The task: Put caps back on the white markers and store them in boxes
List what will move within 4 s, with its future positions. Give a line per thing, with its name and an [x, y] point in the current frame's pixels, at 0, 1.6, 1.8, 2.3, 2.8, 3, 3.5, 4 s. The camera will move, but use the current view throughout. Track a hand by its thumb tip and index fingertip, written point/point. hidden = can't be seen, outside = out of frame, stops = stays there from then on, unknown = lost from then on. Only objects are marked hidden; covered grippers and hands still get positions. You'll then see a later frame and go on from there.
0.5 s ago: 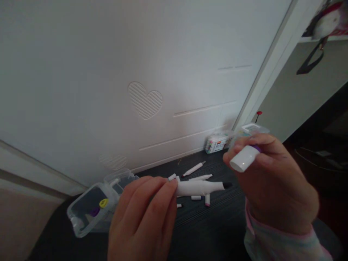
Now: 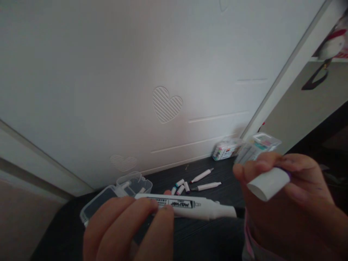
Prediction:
white marker cap with purple end: [269, 183] [259, 176] [252, 178] [233, 187] [214, 195] [212, 196] [208, 201] [226, 219]
white dual-tip purple marker: [177, 207] [169, 179] [181, 194] [179, 195] [182, 196] [184, 198] [185, 202] [207, 214]
left hand: [154, 207]/[168, 209] [175, 187]/[177, 175] [179, 190]/[187, 184] [175, 190]/[181, 182] [178, 190]/[184, 182] [181, 191]/[186, 187] [188, 189]/[185, 201] [196, 198]/[199, 208]
right hand: [290, 188]/[297, 173] [272, 178]/[274, 167] [263, 178]/[267, 167] unknown

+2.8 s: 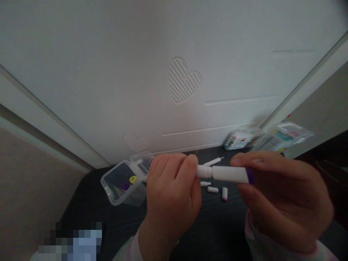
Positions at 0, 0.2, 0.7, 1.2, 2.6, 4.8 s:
white marker cap with purple end: [233, 175] [232, 175] [224, 180] [241, 200] [231, 157] hidden
white dual-tip purple marker: [199, 171] [201, 173] [201, 178] [222, 193] [206, 162] [269, 138]
left hand: [192, 168]/[198, 162] [194, 169]/[200, 167] [201, 169]/[197, 179] [207, 179]/[210, 188] [200, 173]/[193, 137] [195, 162]/[197, 154]
right hand: [235, 186]/[260, 166] [231, 186]/[246, 170] [231, 195]/[235, 186] [261, 168]/[225, 158] [204, 168]/[200, 163] [284, 132]/[274, 134]

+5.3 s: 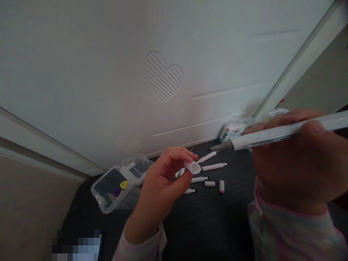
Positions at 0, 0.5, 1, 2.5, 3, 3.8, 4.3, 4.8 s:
white marker cap with purple end: hidden hidden hidden [312, 122] [301, 123] [294, 125] [291, 126] [289, 129]
white dual-tip purple marker: [277, 133] [286, 130] [277, 135] [256, 138] [248, 141] [243, 142] [239, 143] [237, 144]
white marker cap with purple end: [192, 167] [179, 159] [183, 163] [186, 161] [186, 161] [187, 160] stops
left hand: [192, 171]/[193, 163] [182, 165]/[181, 154] [174, 157]/[183, 157] [178, 158]/[183, 155] [179, 158]/[183, 155] [180, 158]/[184, 156] stops
right hand: [293, 125]/[293, 121] [309, 121]/[304, 120] [297, 125]/[287, 124] [265, 132]/[259, 130] [257, 134]/[253, 131] [254, 136]/[247, 133] [249, 136]/[243, 133] [246, 140]/[240, 135]

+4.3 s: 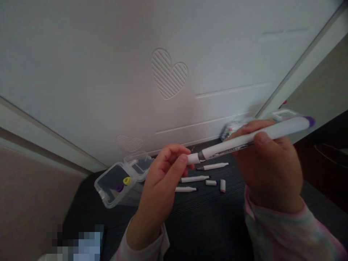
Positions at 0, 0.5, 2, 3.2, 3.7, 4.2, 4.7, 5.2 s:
white marker cap with purple end: [299, 125] [298, 128] [261, 140] [255, 141] [255, 142] [227, 168] [226, 172] [226, 174]
white dual-tip purple marker: [245, 141] [243, 142] [218, 154] [213, 157] [212, 157] [193, 171] [192, 177] [192, 180]
white marker cap with purple end: [192, 159] [193, 158] [173, 173] [165, 174] [165, 174] [155, 173] [163, 184] hidden
left hand: [184, 155]/[190, 154] [186, 156]/[190, 154] [193, 164]/[194, 164] [181, 156]/[189, 164] [181, 156]/[189, 165] [171, 156]/[177, 161] [154, 157]/[181, 161] [169, 164]/[187, 169]
right hand: [255, 134]/[249, 132] [253, 138]/[246, 134] [249, 140]/[239, 133] [239, 141]/[235, 144] [237, 142]/[234, 145] [208, 173]/[202, 170] [205, 180]/[202, 176] [201, 184]/[205, 181]

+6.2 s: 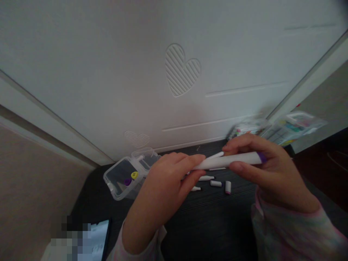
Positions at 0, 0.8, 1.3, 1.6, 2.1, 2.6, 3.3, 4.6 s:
white marker cap with purple end: [250, 158] [166, 152] [67, 153] [119, 158] hidden hidden [118, 190] [118, 190]
white dual-tip purple marker: [212, 163] [173, 163] [93, 165] [127, 165] hidden hidden [127, 191] [127, 191]
left hand: [202, 174]/[205, 161] [178, 174]/[177, 151] [98, 168]/[82, 140] [129, 160]/[125, 153] [132, 163]/[131, 170] [143, 155]/[141, 153] [195, 174]/[197, 177] [169, 163]/[170, 159]
right hand: [224, 165]/[222, 154] [222, 177]/[218, 155] [219, 170]/[214, 148] [216, 170]/[212, 152] [213, 171]/[207, 154] [215, 163]/[211, 151] [227, 149]/[224, 138] unknown

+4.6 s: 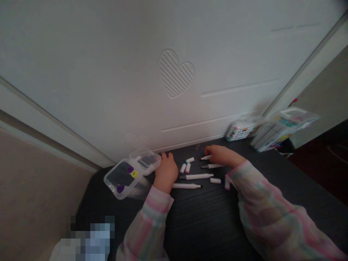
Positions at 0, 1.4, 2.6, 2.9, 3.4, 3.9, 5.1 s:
white dual-tip red marker: hidden [205, 153] [248, 145] [280, 136] [281, 137] [283, 140] [243, 170]
white marker cap with red end: hidden hidden [190, 154] [186, 150] [198, 164] [204, 168] [218, 180]
left hand: [170, 162]/[170, 158] [168, 163]/[174, 160] [190, 156]/[192, 150] [191, 155]/[189, 148] [198, 170]/[201, 159] [200, 170]/[206, 162] [229, 189]/[226, 177]

